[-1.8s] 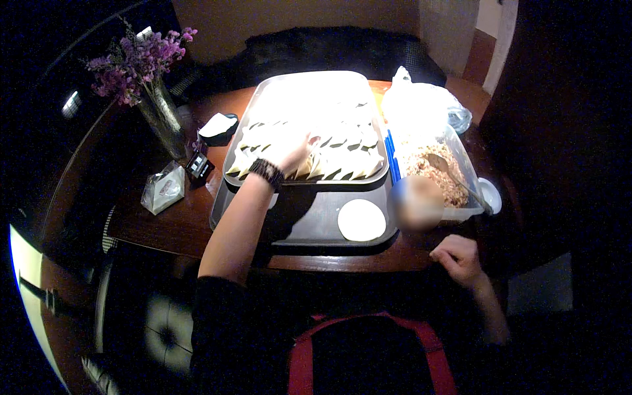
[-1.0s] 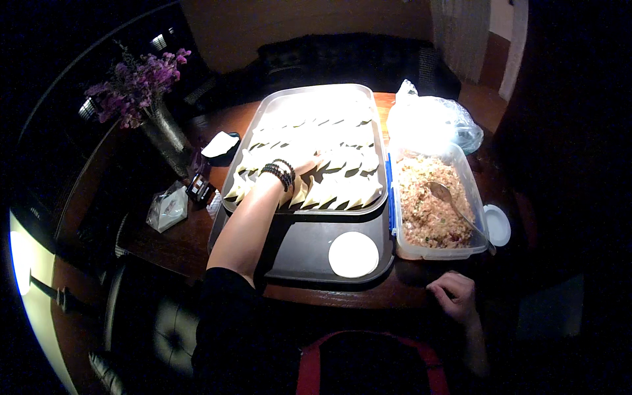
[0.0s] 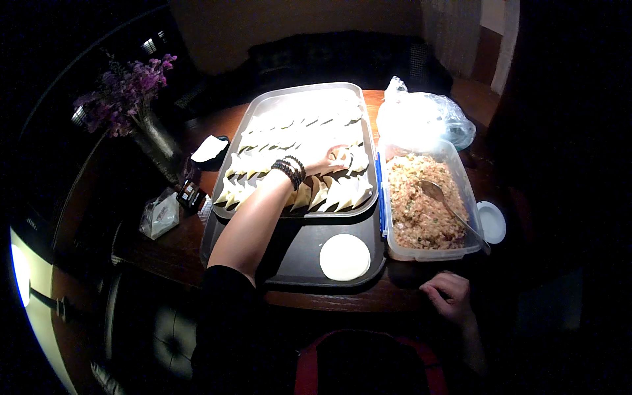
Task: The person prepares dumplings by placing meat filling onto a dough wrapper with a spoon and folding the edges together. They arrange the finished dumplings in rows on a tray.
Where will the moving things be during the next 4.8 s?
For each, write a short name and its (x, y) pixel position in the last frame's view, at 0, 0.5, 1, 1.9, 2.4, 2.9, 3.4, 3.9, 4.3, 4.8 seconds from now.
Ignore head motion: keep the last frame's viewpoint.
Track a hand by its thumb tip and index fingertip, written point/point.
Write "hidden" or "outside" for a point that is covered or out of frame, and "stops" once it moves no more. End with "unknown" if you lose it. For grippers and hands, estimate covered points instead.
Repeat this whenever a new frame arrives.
left hand: (347, 167)/(347, 148) (359, 163)/(361, 149) (318, 138)/(311, 128) (356, 128)/(354, 120) (356, 146)/(359, 135) (349, 157)/(353, 142) (333, 148)/(338, 131) (329, 144)/(331, 129) (315, 136)/(315, 125) (310, 145)/(311, 136)

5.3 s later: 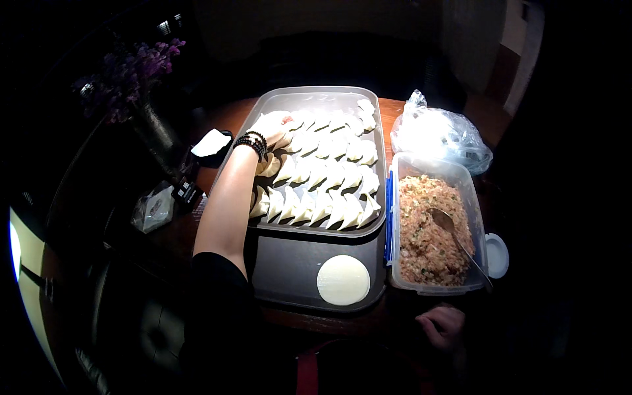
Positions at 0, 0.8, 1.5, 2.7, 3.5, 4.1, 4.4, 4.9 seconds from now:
left hand: (298, 124)/(297, 126) (284, 138)/(273, 133) (269, 143)/(260, 141) (275, 162)/(275, 154) (240, 176)/(240, 175) (245, 199)/(246, 189) (244, 196)/(245, 184) (280, 209)/(281, 194)

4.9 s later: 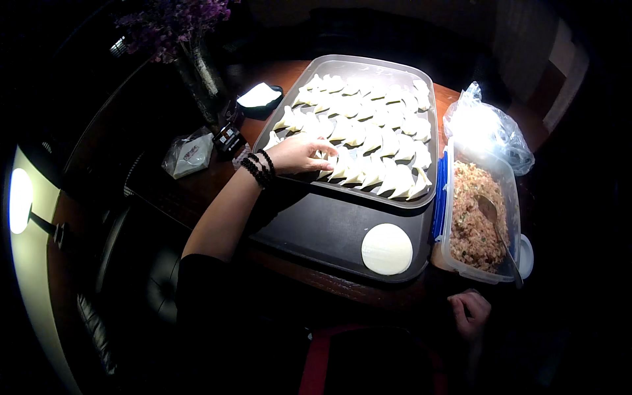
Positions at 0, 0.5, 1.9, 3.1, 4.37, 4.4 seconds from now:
folded white dumpling: (357, 172) (357, 172) (370, 174) (288, 87) (299, 96) (299, 97)
left hand: (331, 169)/(334, 155) (328, 169)/(334, 151) (373, 190)/(380, 157) (288, 77)/(284, 83) (309, 106)/(309, 98) (310, 106)/(310, 97)

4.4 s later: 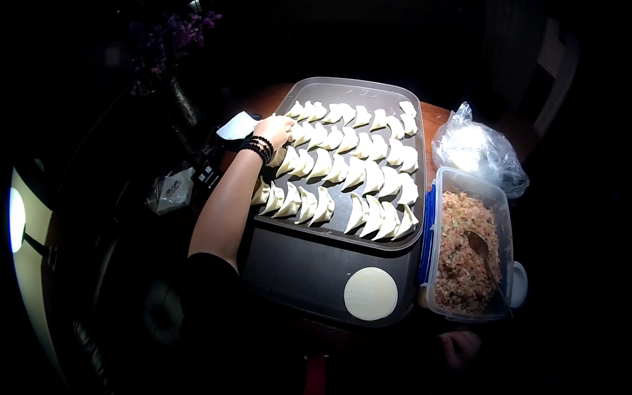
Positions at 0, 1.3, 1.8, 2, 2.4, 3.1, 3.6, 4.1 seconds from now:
folded white dumpling: (373, 217) (373, 217) (373, 217) (386, 221) (382, 223) (367, 236) stops
left hand: (291, 135)/(291, 125) (377, 231)/(383, 201) (379, 234)/(391, 204) (387, 236)/(399, 210) (393, 230)/(399, 204) (402, 186)/(406, 177) (400, 190)/(409, 176) (380, 169)/(387, 154)

